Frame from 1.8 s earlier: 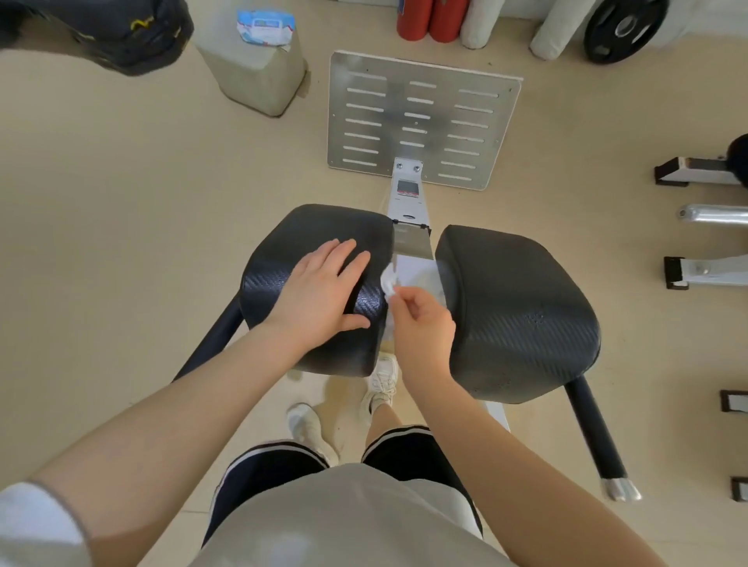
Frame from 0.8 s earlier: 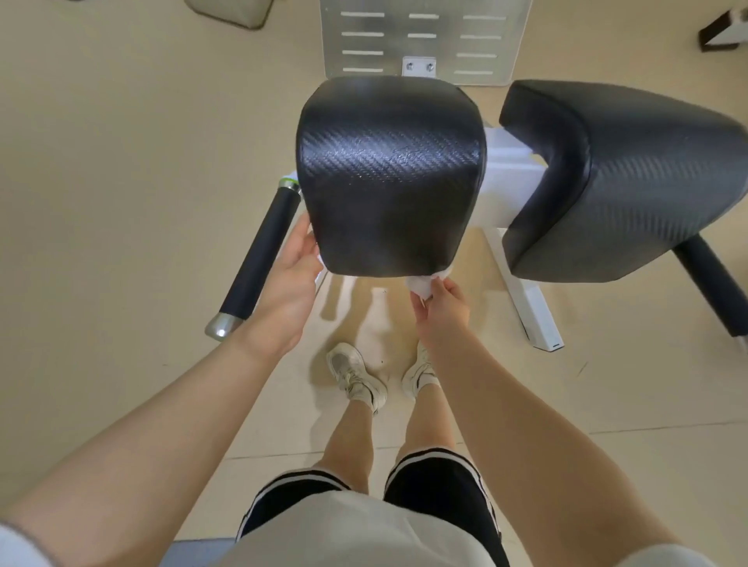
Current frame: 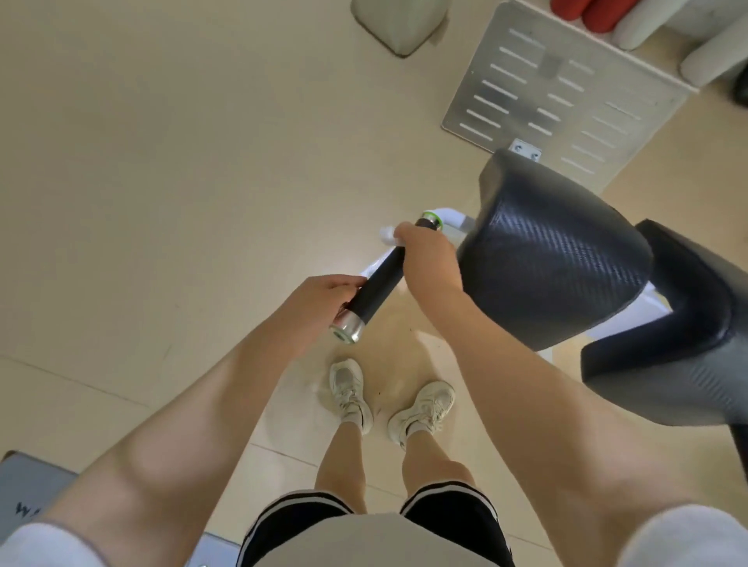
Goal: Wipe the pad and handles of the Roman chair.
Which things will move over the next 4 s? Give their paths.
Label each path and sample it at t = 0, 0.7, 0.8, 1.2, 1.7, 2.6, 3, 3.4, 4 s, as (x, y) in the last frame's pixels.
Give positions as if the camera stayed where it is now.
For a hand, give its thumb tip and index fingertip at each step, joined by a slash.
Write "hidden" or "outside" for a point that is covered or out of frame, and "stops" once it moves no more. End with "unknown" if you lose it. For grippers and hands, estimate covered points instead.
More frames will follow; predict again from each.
white wet wipe: (389, 235) (410, 245) (391, 272) (462, 308) outside outside (664, 222) (690, 241) (691, 241)
left hand: (350, 290)/(369, 280) (337, 255)/(369, 280) (337, 254)/(369, 280) (365, 272)/(370, 278) (659, 232)/(673, 223) (739, 220)/(731, 211) (695, 248)/(653, 234) (697, 245)/(679, 235) (696, 242)/(678, 229)
right hand: (417, 250)/(399, 236) (424, 269)/(408, 257) (413, 296)/(391, 279) (474, 312)/(461, 296) outside outside (686, 217)/(662, 209) (704, 234)/(690, 239) (708, 234)/(690, 239)

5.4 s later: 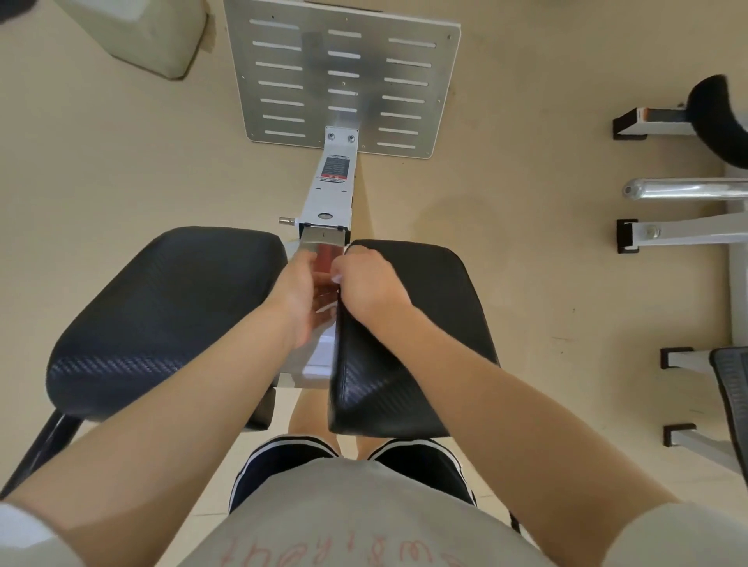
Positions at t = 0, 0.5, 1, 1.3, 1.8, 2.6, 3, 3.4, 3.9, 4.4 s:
white wet wipe: (337, 277) (380, 285) (473, 291) (344, 315) (430, 306) (353, 358) (485, 391) (352, 405) (395, 421) (496, 419)
left hand: (321, 255)/(350, 274) (327, 266)/(352, 280) (327, 282)/(350, 288) (322, 294)/(355, 299) (319, 308)/(344, 307) (319, 366)/(350, 369) (313, 389)/(339, 366) (330, 419)/(352, 392) (331, 444)/(351, 417) (342, 432)/(350, 405)
right hand: (351, 268)/(342, 270) (397, 279)/(383, 276) (488, 290)/(475, 288) (357, 304)/(347, 295) (450, 308)/(436, 298) (364, 366)/(361, 353) (494, 397)/(479, 385) (350, 418)/(346, 394) (415, 431)/(403, 407) (498, 426)/(484, 417)

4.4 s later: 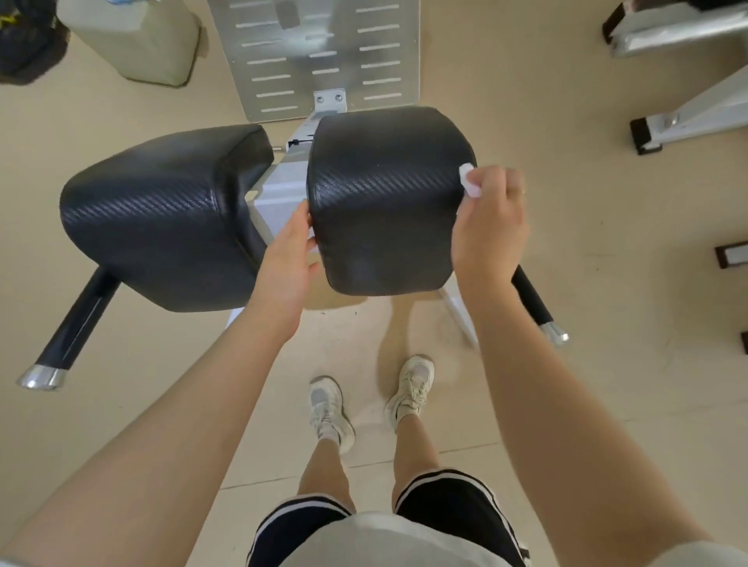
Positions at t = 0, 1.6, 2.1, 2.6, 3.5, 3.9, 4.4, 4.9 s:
white wet wipe: (469, 179) (380, 257) (432, 254) (430, 285) (382, 235) (296, 304) (223, 301) (299, 104)
left hand: (310, 195)/(322, 191) (314, 259)/(322, 225) (324, 259)/(323, 228) (326, 260)/(323, 228) (304, 261)/(321, 241) (273, 282)/(305, 281) (216, 289)/(218, 287) (272, 178)/(288, 178)
right hand: (470, 182)/(458, 186) (391, 268)/(386, 253) (433, 269)/(426, 260) (432, 298)/(426, 287) (385, 246)/(377, 238) (299, 297)/(290, 299) (225, 285)/(215, 277) (306, 94)/(287, 94)

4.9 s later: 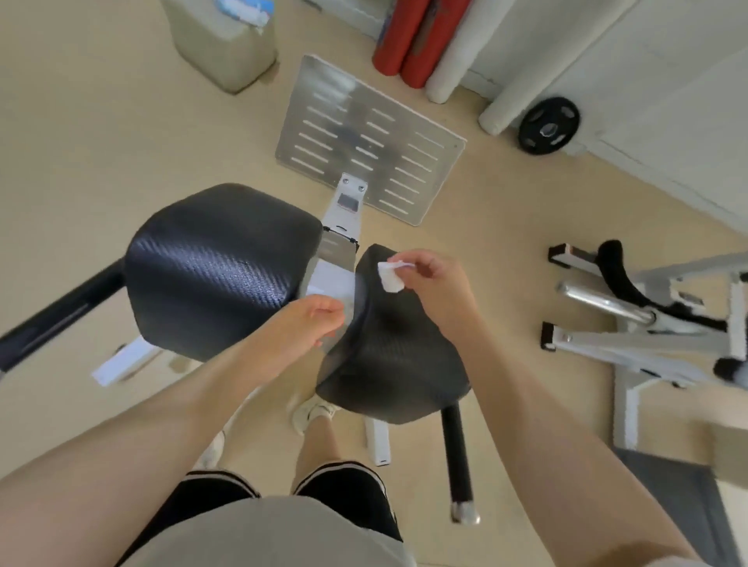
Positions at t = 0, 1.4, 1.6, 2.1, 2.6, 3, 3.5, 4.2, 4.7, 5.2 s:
white wet wipe: (392, 275) hidden hidden hidden hidden hidden (438, 265) (464, 307) (470, 321) (477, 342)
left hand: (343, 311)/(347, 308) (381, 310)/(363, 305) (380, 293)/(361, 270) (381, 269)/(370, 271) (387, 247)/(375, 246) (381, 257)/(381, 250) (382, 255)/(380, 250) (471, 298)/(469, 275) (483, 357)/(476, 310) (480, 355)/(476, 308)
right hand: (400, 272)/(387, 264) (356, 275)/(355, 282) (359, 250)/(361, 256) (362, 241)/(355, 246) (364, 237)/(354, 239) (411, 251)/(402, 255) (444, 260)/(434, 265) (465, 302)/(459, 297) (468, 316)/(465, 320) (477, 334)/(469, 350)

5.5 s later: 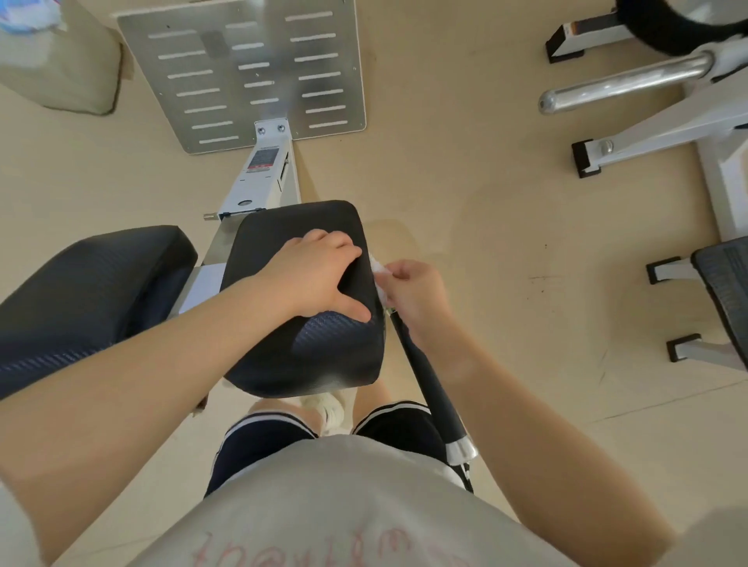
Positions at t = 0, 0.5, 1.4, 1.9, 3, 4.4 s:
white wet wipe: (379, 275) (392, 321) (379, 387) (351, 387) (192, 443) (416, 334)
left hand: (374, 310)/(366, 240) (360, 348)/(375, 315) (255, 405)/(252, 372) (259, 423)/(255, 377) (154, 448)/(169, 428) (423, 372)/(414, 357)
right hand: (374, 270)/(379, 290) (390, 307)/(381, 312) (382, 382)/(379, 377) (350, 398)/(351, 387) (212, 434)/(211, 421) (433, 320)/(423, 320)

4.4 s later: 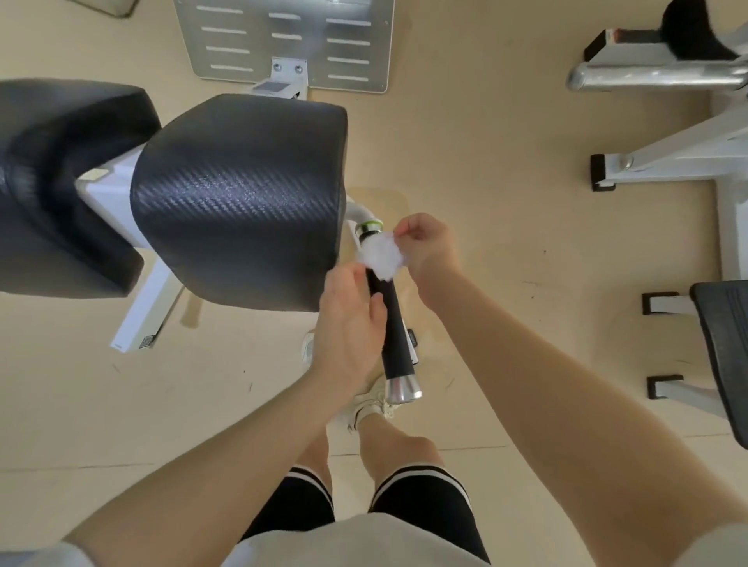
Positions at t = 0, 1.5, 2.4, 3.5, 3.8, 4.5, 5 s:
white wet wipe: (381, 254) (389, 332) (396, 344) (393, 255) (399, 292) (380, 319) (493, 334)
left hand: (378, 287)/(372, 270) (363, 327)/(371, 281) (370, 288)/(386, 292) (366, 310)/(376, 286) (367, 311)/(372, 282) (369, 286)/(384, 301) (502, 283)/(498, 283)
right hand: (404, 245)/(392, 235) (402, 324)/(391, 336) (418, 343)/(402, 356) (396, 263)/(391, 250) (396, 308)/(396, 297) (398, 321)/(376, 324) (503, 321)/(513, 331)

